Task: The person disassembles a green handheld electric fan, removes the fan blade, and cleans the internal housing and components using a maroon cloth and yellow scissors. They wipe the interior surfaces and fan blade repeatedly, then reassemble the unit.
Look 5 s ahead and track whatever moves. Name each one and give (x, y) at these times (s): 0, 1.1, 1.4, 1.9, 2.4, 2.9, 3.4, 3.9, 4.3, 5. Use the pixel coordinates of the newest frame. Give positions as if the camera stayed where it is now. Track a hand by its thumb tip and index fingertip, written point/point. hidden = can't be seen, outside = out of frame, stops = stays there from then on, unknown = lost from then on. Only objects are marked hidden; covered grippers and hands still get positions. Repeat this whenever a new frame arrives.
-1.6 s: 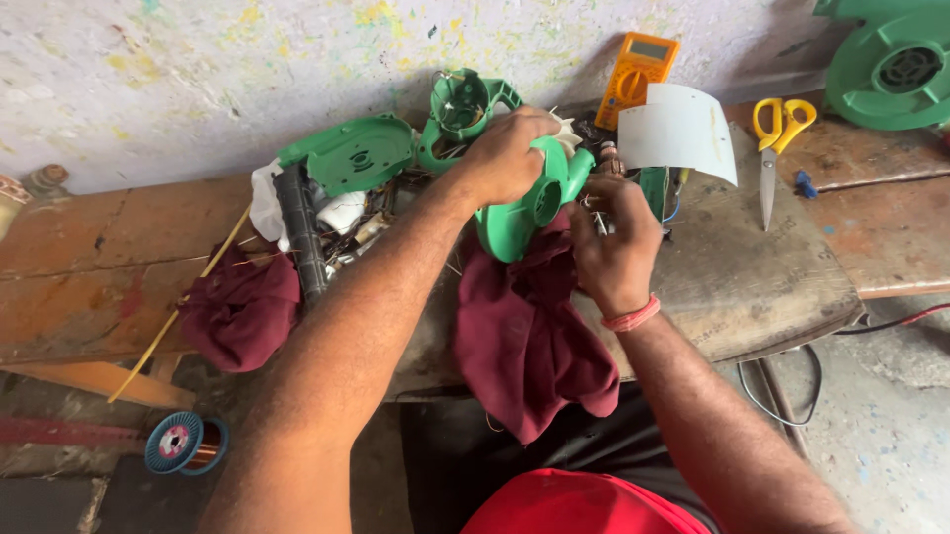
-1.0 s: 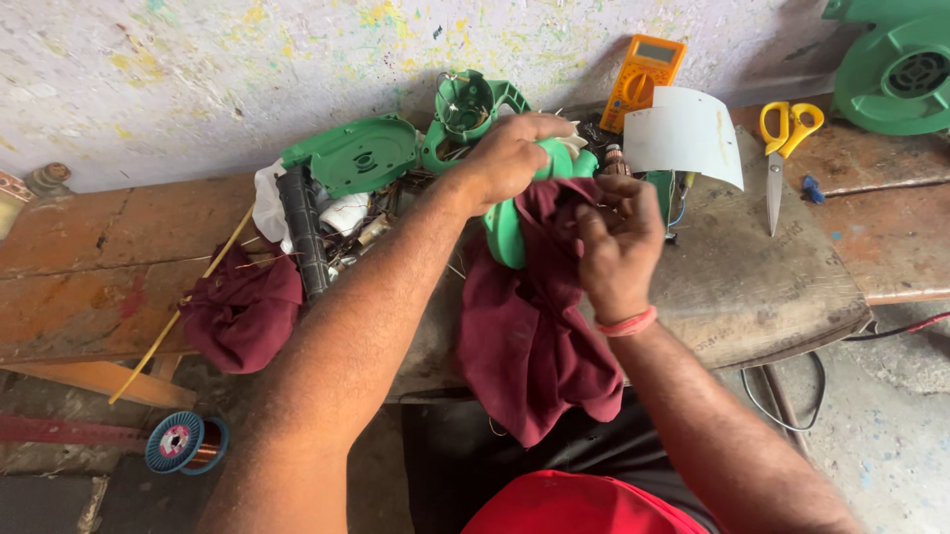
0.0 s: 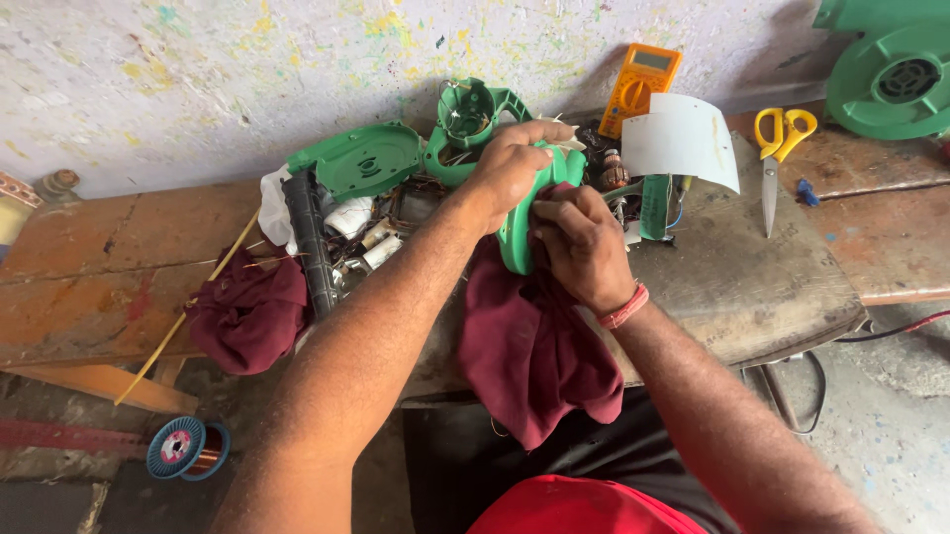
round green blower cover with spout: (527, 205) (547, 193) (553, 181) (553, 177) (546, 169) (522, 222) (539, 214) (529, 217) (530, 227) (514, 225)
large maroon cloth: (531, 344) (520, 346) (519, 349) (527, 348) (531, 346) (536, 344) (538, 340) (552, 324) (546, 330) (542, 331)
left hand: (546, 155)/(571, 134) (551, 154)/(559, 106) (551, 149)/(567, 116) (545, 150)/(557, 116) (515, 105)/(560, 127) (562, 147)/(554, 101) (547, 176)/(555, 119) (506, 201)/(525, 134) (509, 210)/(531, 155) (485, 218)/(499, 161)
right hand: (542, 231)/(538, 207) (521, 242)/(534, 246) (526, 216)/(547, 224) (525, 214)/(543, 220) (532, 190)/(549, 200) (545, 189)/(551, 178) (572, 247)/(580, 211) (604, 204)/(620, 185) (575, 191)/(563, 165) (576, 179)/(576, 153)

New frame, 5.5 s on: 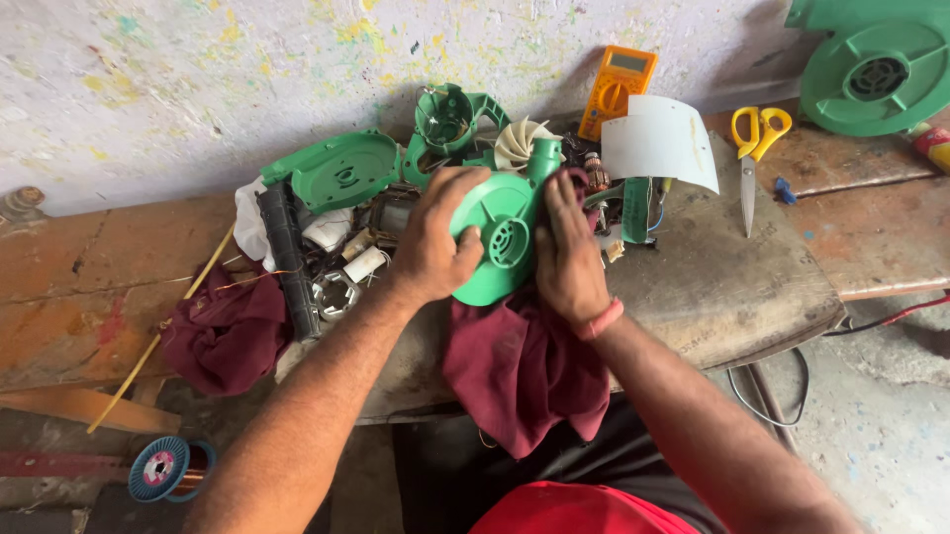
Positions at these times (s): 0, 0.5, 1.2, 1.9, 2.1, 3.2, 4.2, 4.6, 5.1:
round green blower cover with spout: (500, 234) (501, 235) (501, 234) (504, 231) (504, 227) (537, 192) (353, 77) (341, 146) (336, 146)
large maroon cloth: (525, 353) (520, 358) (526, 364) (524, 359) (520, 357) (533, 341) (531, 322) (525, 326) (668, 273)
left hand: (470, 230)/(482, 171) (473, 231)/(484, 171) (472, 221)/(480, 166) (471, 218)/(486, 165) (466, 214)/(478, 163) (414, 197)/(393, 148) (328, 156)/(310, 138) (349, 192)/(335, 163) (521, 214)/(516, 191)
right hand: (547, 235)/(552, 188) (543, 238)/(550, 210) (537, 290)/(529, 228) (529, 274)/(534, 206) (537, 309)/(520, 244) (559, 251)/(561, 221) (539, 265)/(543, 211) (531, 289)/(520, 262) (823, 170)/(817, 171)

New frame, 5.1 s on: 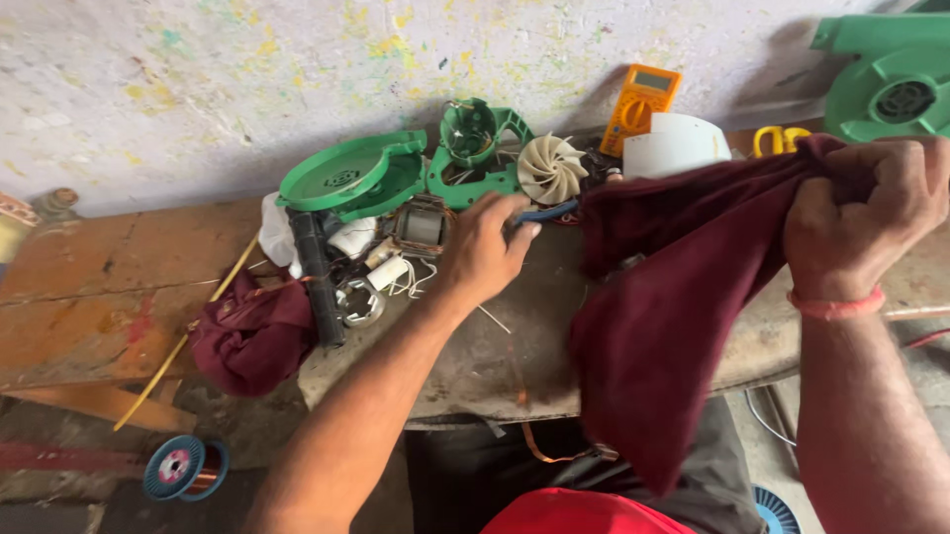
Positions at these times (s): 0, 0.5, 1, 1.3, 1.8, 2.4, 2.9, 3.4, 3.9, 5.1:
large maroon cloth: (683, 289) (674, 293) (673, 296) (670, 293) (669, 295) (671, 301) (670, 297) (668, 296) (667, 297) (648, 312)
cream plastic fan impeller: (551, 169) (555, 162) (546, 151) (532, 131) (439, 147) (345, 162) stops
green motor housing with handle: (475, 153) (475, 153) (475, 153) (475, 153) (475, 153) (486, 156) (548, 68) (533, 214) (521, 242) (501, 256)
blue-handled pliers: (531, 217) (548, 200) (548, 200) (548, 200) (548, 200) (548, 200) (548, 200) hidden hidden hidden
left hand: (534, 229)/(528, 206) (522, 179)/(535, 159) (532, 183)/(539, 167) (511, 174)/(521, 148) (380, 135)/(366, 114) (445, 130)/(433, 117) (466, 44)/(455, 21) (488, 190)/(491, 154) (472, 199)/(476, 166) (639, 217)/(647, 182)
right hand: (840, 187)/(834, 188) (707, 210)/(706, 203) (704, 210)/(702, 203) (705, 210)/(702, 203) (706, 212)/(701, 205) (705, 214)/(703, 207) (703, 212)/(702, 206) (713, 206)/(712, 201) (718, 204)/(718, 202) (652, 181)/(648, 160)

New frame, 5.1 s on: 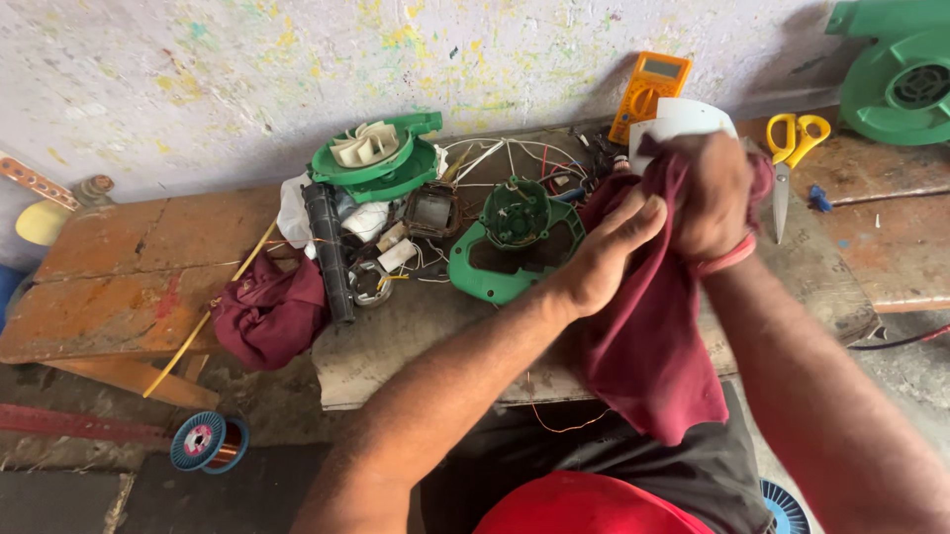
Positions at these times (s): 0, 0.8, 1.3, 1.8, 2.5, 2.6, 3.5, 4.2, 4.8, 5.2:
large maroon cloth: (658, 297) (661, 282) (743, 191) (719, 197) (752, 115) (730, 90) (719, 96) stops
green motor housing with handle: (514, 237) (523, 247) (509, 204) (527, 203) (528, 191) (523, 188) (523, 182) (525, 182) (537, 183) (522, 172)
yellow-handled scissors: (784, 165) (784, 165) (784, 165) (784, 165) (784, 165) (784, 165) (784, 165) (767, 247) (700, 205) (619, 203)
left hand: (654, 201)/(665, 167) (477, 253)/(464, 229) (484, 172)/(480, 161) (514, 173)/(529, 143) (505, 199)/(471, 149) (498, 203)/(464, 153) (513, 217)/(460, 163) (514, 218)/(463, 163) (518, 211)/(470, 140) (507, 202)/(468, 138)
right hand: (668, 164)/(665, 143) (626, 252)/(632, 206) (777, 135)/(762, 111) (751, 208)/(784, 205) (801, 25)/(789, 21) (782, 36)/(785, 45) (870, 189)/(867, 177) (824, 275)/(837, 281) (602, 209)/(599, 201) (554, 190)/(561, 179)

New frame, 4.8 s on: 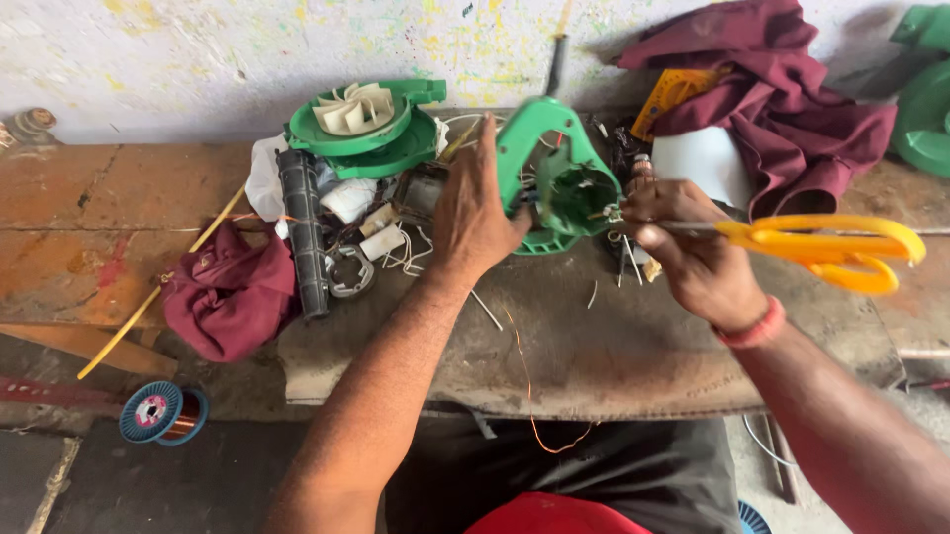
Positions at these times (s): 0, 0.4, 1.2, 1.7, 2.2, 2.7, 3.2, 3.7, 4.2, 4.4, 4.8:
green motor housing with handle: (552, 178) (538, 164) (548, 146) (549, 137) stops
yellow-handled scissors: (742, 234) (633, 183) (613, 190) (586, 182) (578, 159) (584, 139) (573, 166) (579, 160) (596, 149) (588, 153) (574, 168)
left hand: (526, 206)/(482, 118) (514, 195)/(481, 116) (526, 174)/(485, 104) (523, 169)/(487, 99) (526, 169)/(486, 96) (520, 172)/(476, 97) (523, 168)/(483, 97) (521, 170)/(478, 98) stops
right hand: (633, 228)/(630, 218) (576, 194)/(585, 181) (591, 232)/(575, 213) (589, 220)/(571, 198) (587, 203)/(576, 188) (589, 195)/(580, 182) (580, 200)/(566, 181) (576, 200)/(572, 187) (599, 201)/(595, 191) (588, 203)/(582, 187) (574, 201)/(572, 190)

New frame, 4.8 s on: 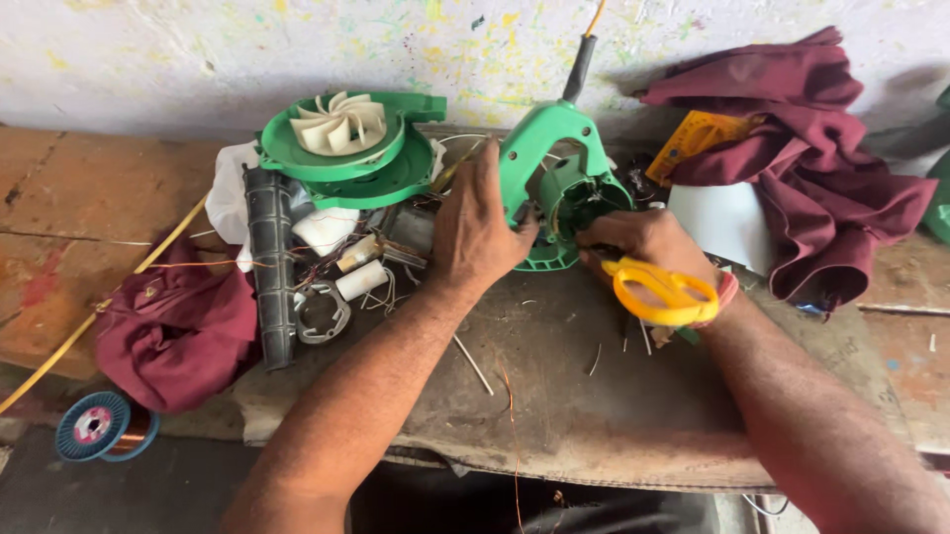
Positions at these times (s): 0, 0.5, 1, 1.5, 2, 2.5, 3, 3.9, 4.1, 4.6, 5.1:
yellow-handled scissors: (623, 273) (676, 234) (647, 247) (764, 188) (678, 241) (675, 231) (633, 249) (628, 263) (629, 261) (617, 282) (656, 251)
right hand: (588, 260)/(587, 248) (610, 239)/(611, 234) (601, 250)/(601, 237) (687, 195)/(676, 194) (609, 247)/(618, 233) (607, 237)/(613, 228) (591, 249)/(597, 234) (583, 252)/(586, 237) (583, 251)/(588, 234) (585, 265)/(582, 245) (594, 260)/(597, 247)

